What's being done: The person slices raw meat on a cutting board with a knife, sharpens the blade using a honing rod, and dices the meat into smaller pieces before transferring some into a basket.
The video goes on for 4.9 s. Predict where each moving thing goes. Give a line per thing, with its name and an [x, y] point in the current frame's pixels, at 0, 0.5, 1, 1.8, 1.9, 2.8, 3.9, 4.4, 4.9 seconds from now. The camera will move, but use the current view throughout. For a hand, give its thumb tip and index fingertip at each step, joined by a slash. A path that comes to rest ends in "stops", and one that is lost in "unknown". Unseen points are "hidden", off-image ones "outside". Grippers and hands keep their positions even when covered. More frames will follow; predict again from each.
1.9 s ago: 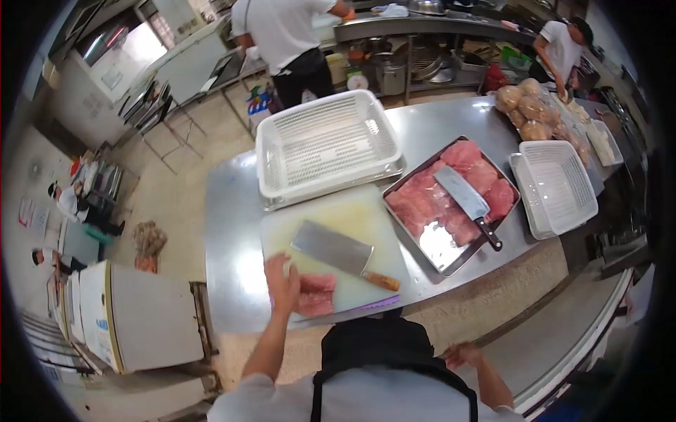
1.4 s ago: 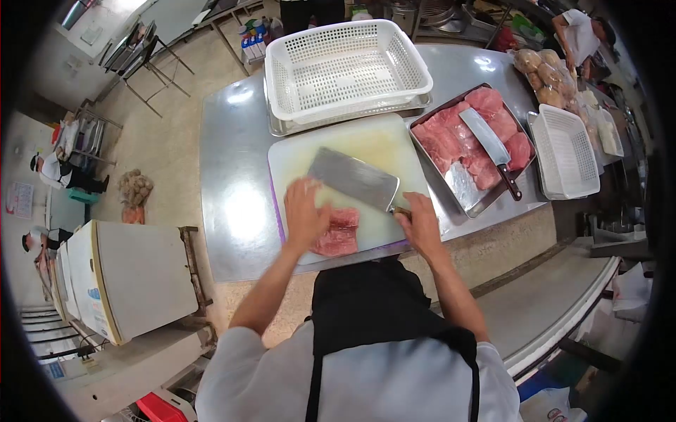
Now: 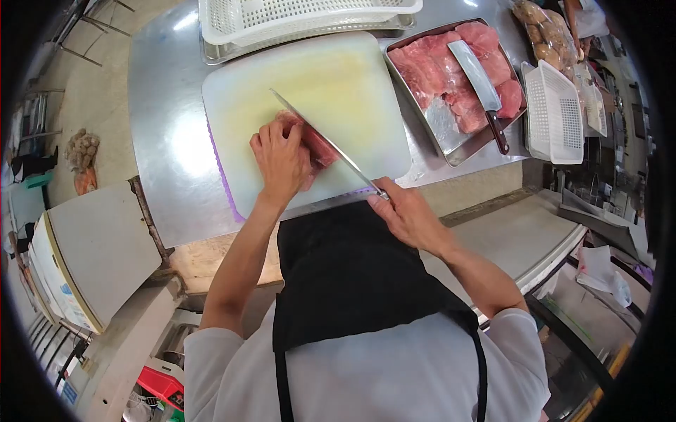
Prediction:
wooden-handled cleaver: [330, 143] [316, 135] [321, 141] [313, 141] [314, 138] [309, 147] [302, 156] [306, 159] [297, 151]
piece of raw meat: [312, 148] [314, 149] [297, 151] stops
left hand: [300, 148]/[300, 129] [302, 146]/[298, 130] [261, 98]/[254, 90] [295, 95]/[285, 94] [296, 90]/[284, 92] [285, 98]/[274, 99] [276, 112]/[267, 114] [276, 111]/[266, 112] [268, 112]/[259, 113]
right hand: [371, 198]/[375, 191] [352, 187]/[359, 175] [359, 193]/[367, 190] [338, 183]/[346, 173] [343, 186]/[351, 176] [339, 193]/[346, 182] [328, 199]/[337, 187] [335, 205]/[342, 191] [324, 191]/[331, 179]

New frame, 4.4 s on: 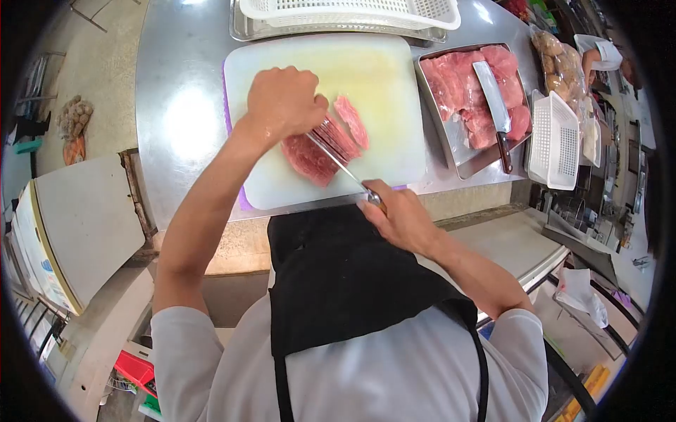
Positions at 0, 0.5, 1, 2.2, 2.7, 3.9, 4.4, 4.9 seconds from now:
wooden-handled cleaver: [330, 154] [317, 143] [323, 153] [317, 154] [309, 160] [306, 154] [331, 140] [329, 145]
piece of raw meat: [320, 148] [320, 148] [320, 148] [320, 148] [320, 148] [320, 148] [335, 128] [336, 121]
left hand: [312, 102]/[300, 100] [300, 100]/[289, 99] [308, 106]/[294, 107] [293, 96]/[280, 96] [292, 106]/[279, 110] [252, 119]/[253, 111] [319, 159]/[317, 146] [319, 154]/[308, 133]
right hand: [363, 205]/[368, 192] [346, 189]/[353, 177] [354, 203]/[359, 188] [351, 201]/[355, 189] [344, 204]/[350, 191] [342, 196]/[346, 182] [366, 196]/[371, 186] [363, 207]/[363, 190]

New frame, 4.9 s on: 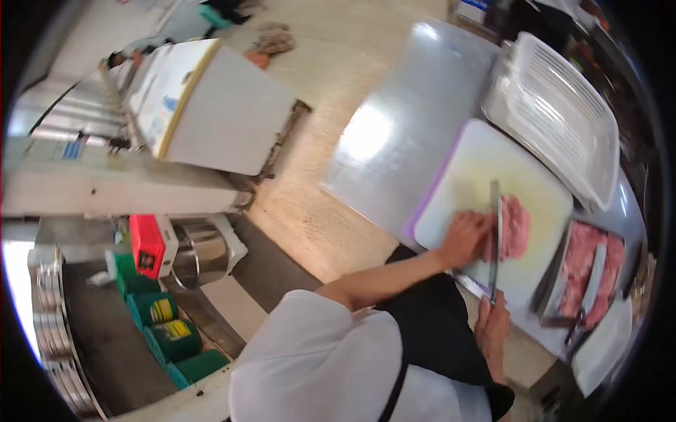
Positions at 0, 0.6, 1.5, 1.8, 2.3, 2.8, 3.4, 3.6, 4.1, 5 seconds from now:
wooden-handled cleaver: [495, 241] [492, 207] [500, 233] [496, 240] [491, 239] [500, 212] [515, 229] [539, 249] [539, 277] [553, 372]
piece of raw meat: [507, 228] [508, 232] [508, 238] [509, 237] [507, 236] [512, 235] [512, 236] [517, 242] [521, 242] [525, 248]
left hand: [482, 241]/[490, 222] [480, 245]/[488, 232] [479, 243]/[485, 238] [479, 244]/[487, 237] [476, 245]/[489, 233] [481, 245]/[486, 241] [484, 242]/[487, 236] [506, 260]/[511, 224] [498, 249]/[518, 218] [567, 382]/[566, 383]
right hand: [483, 299]/[490, 288] [486, 265]/[496, 259] [489, 292]/[495, 293] [484, 305]/[492, 306] [484, 303]/[492, 302] [490, 265]/[496, 267] [502, 290]/[501, 293] [516, 310]/[516, 312] [514, 327]/[511, 325] [523, 378]/[519, 379]

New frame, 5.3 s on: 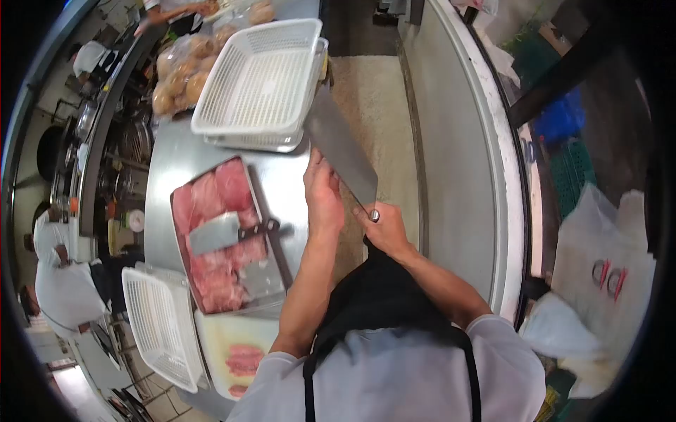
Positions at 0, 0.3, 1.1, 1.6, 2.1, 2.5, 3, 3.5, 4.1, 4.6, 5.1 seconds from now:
wooden-handled cleaver: [342, 150] [382, 75] outside outside outside outside outside outside outside outside outside
left hand: [322, 154]/[333, 140] [370, 55]/[380, 51] outside outside outside outside outside outside outside outside outside
right hand: [356, 213]/[362, 214] [394, 117]/[399, 126] outside outside outside outside outside outside outside outside outside

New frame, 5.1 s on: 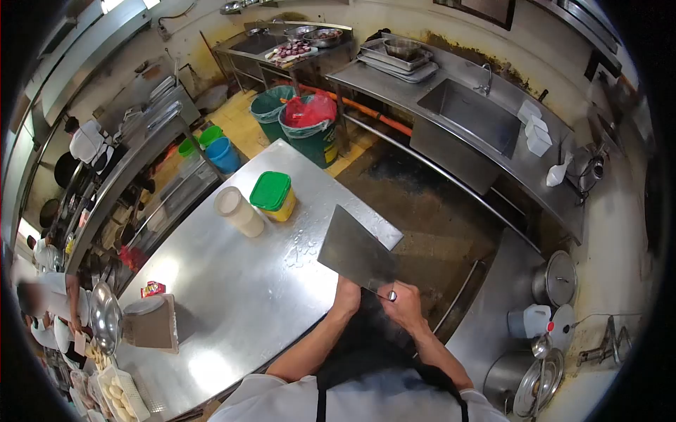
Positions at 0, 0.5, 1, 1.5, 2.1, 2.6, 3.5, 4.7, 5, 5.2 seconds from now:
wooden-handled cleaver: [357, 253] [424, 185] [437, 130] [405, 93] [374, 48] [353, 52] [356, 51] [335, 89] [350, 118] [379, 165]
steel honing rod: hidden hidden hidden hidden hidden hidden outside [319, 82] [345, 123] [380, 179]
left hand: [356, 261]/[365, 247] [429, 170]/[436, 166] [423, 132]/[422, 132] [365, 71]/[365, 72] [334, 19]/[334, 22] outside outside [333, 92]/[337, 95] [377, 134]/[376, 138] [424, 182]/[418, 183]
right hand: [381, 295]/[383, 294] [435, 222]/[439, 220] [446, 156]/[453, 165] [406, 109]/[414, 117] [368, 60]/[373, 66] [345, 57]/[347, 60] [345, 58]/[347, 60] [345, 93]/[354, 96] [371, 134]/[380, 133] [404, 172]/[407, 169]

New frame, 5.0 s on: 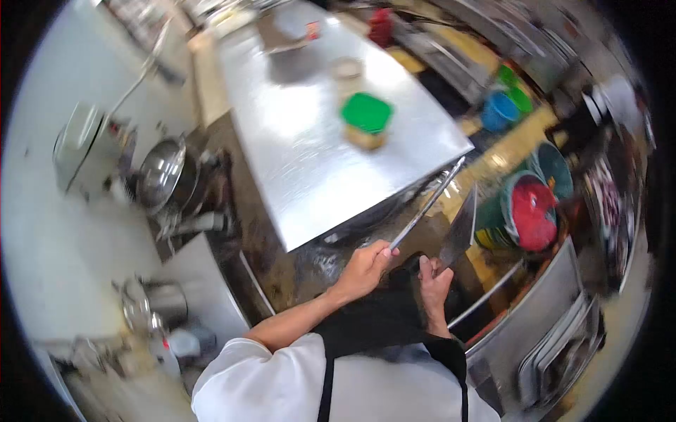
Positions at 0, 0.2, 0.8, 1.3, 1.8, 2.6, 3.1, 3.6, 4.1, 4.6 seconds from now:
wooden-handled cleaver: [458, 232] [350, 241] [253, 188] [196, 162] [171, 144] [229, 165] [229, 155] [263, 192] [251, 195] [256, 206]
steel honing rod: [425, 207] [295, 215] [211, 188] [178, 163] [167, 134] [192, 128] [228, 141] [284, 77] [245, 191] [288, 74]
left hand: [388, 249]/[393, 251] [276, 271]/[287, 269] [202, 237]/[213, 235] [171, 196]/[179, 196] [153, 160]/[159, 163] [169, 146]/[176, 150] [190, 152]/[198, 157] [258, 98]/[269, 108] [212, 186]/[215, 189] [275, 100]/[270, 111]
right hand: [422, 257]/[424, 273] [328, 270]/[338, 280] [255, 221]/[262, 229] [209, 188]/[210, 189] [183, 154]/[185, 154] [222, 194]/[225, 199] [226, 196]/[229, 193] [240, 215]/[239, 225] [236, 228]/[234, 226] [233, 220]/[230, 238]

